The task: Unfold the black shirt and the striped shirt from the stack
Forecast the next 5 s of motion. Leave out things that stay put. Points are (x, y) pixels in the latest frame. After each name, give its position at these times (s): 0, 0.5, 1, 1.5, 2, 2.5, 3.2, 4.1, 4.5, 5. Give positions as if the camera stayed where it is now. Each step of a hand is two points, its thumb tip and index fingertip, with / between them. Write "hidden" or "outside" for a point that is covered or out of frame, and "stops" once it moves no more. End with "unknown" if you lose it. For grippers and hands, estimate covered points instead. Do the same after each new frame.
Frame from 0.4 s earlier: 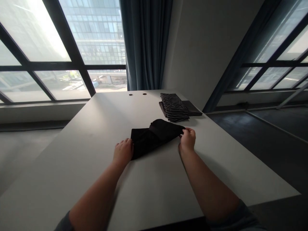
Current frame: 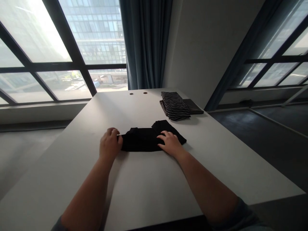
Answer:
black shirt: (147, 139) (146, 139) (125, 151) (118, 153) (121, 155) (123, 157) (124, 156) (124, 153) stops
left hand: (120, 138)/(120, 136) (116, 142)/(113, 141) unknown
right hand: (160, 143)/(158, 137) (187, 129)/(187, 127) (173, 136)/(172, 135) (170, 154)/(167, 155) (167, 152)/(165, 146) (173, 159)/(168, 155) (170, 149)/(162, 149) (159, 149)/(159, 151) stops

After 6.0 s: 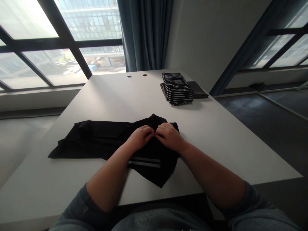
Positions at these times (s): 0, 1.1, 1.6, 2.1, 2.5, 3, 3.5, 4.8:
black shirt: (119, 137) (120, 136) (118, 136) (117, 134) (116, 137) (116, 137) (118, 137) (125, 141)
left hand: (152, 135)/(153, 136) (144, 148)/(146, 148) (143, 139)/(144, 139) (142, 142)/(143, 140) (144, 138)/(145, 138) (146, 140)/(147, 137) (142, 137)/(145, 136) (155, 140)/(156, 139)
right hand: (155, 134)/(156, 136) (160, 139)/(157, 140) (149, 141)/(150, 138) (148, 142)/(147, 141) (150, 138)/(150, 139) (149, 138)/(150, 142) (161, 138)/(156, 133) (162, 139)/(161, 139)

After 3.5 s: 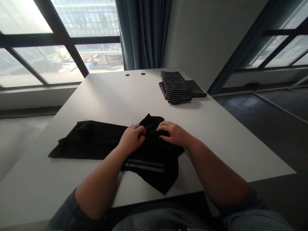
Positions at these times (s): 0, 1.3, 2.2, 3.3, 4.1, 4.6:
black shirt: (117, 137) (123, 141) stops
left hand: (141, 137)/(145, 136) (154, 139)/(155, 138) (152, 140)/(154, 139) (152, 135)/(155, 136) (153, 134)/(156, 136) (151, 134)/(153, 135)
right hand: (160, 137)/(155, 132) (162, 139)/(161, 139) (161, 137)/(159, 138) (157, 136)/(156, 136) (160, 135)/(161, 136) (158, 137)/(160, 139)

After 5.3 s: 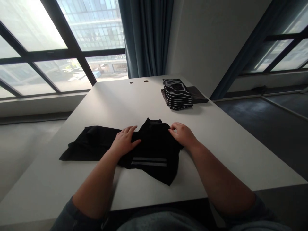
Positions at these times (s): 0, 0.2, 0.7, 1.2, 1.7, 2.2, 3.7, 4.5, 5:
black shirt: (132, 151) (127, 148) (121, 145) (124, 143) (83, 119) (81, 122) (91, 120) stops
black and white striped shirt: (177, 94) (177, 94) (177, 94) (177, 94) (177, 94) (177, 94) (147, 140) (146, 139) (150, 146)
left hand: (139, 140)/(137, 128) (117, 141)/(116, 133) (96, 135)/(97, 127) (86, 136)/(86, 136) (57, 138)/(55, 140) (78, 141)/(74, 135) (130, 131)/(126, 123) (127, 137)/(132, 134) (125, 125)/(124, 129)
right hand: (169, 131)/(170, 132) (166, 143)/(163, 134) (169, 134)/(164, 132) unknown

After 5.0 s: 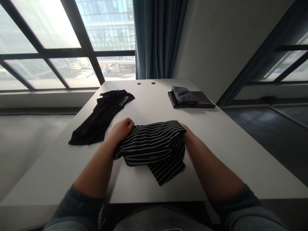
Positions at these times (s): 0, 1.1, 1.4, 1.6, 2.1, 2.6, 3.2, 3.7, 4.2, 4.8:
black and white striped shirt: (154, 146) (156, 157) stops
left hand: (134, 124)/(133, 127) (148, 141)/(150, 135) (147, 140)/(148, 139) (146, 138)/(149, 138) (145, 135)/(147, 134) (149, 139)/(149, 139) (146, 141)/(147, 142) (147, 139)/(149, 139) (147, 141)/(151, 135) (149, 139)/(150, 139)
right hand: (171, 125)/(171, 127) (156, 133)/(154, 132) (153, 139)/(150, 139) (151, 140)/(149, 139) (151, 138)/(150, 140) (151, 138)/(149, 139) (150, 140)/(149, 141) (150, 140)/(150, 141) (156, 137)/(156, 138) (158, 135)/(162, 134)

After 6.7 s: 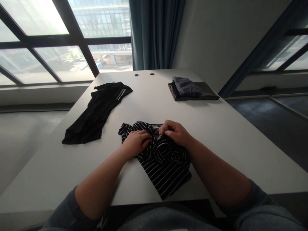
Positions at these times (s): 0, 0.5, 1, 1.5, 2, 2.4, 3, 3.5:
left hand: (150, 140)/(153, 139) (151, 142)/(150, 143) (150, 139)/(151, 139) (150, 141)/(150, 141) (149, 138)/(152, 138) (149, 136)/(150, 135) (153, 137)/(153, 137) (147, 134)/(151, 129)
right hand: (165, 132)/(164, 133) (168, 134)/(158, 131) (156, 139)/(153, 138) (158, 143)/(156, 144) (154, 136)/(153, 139) (154, 134)/(153, 137) (156, 137)/(156, 141) (169, 128)/(169, 128)

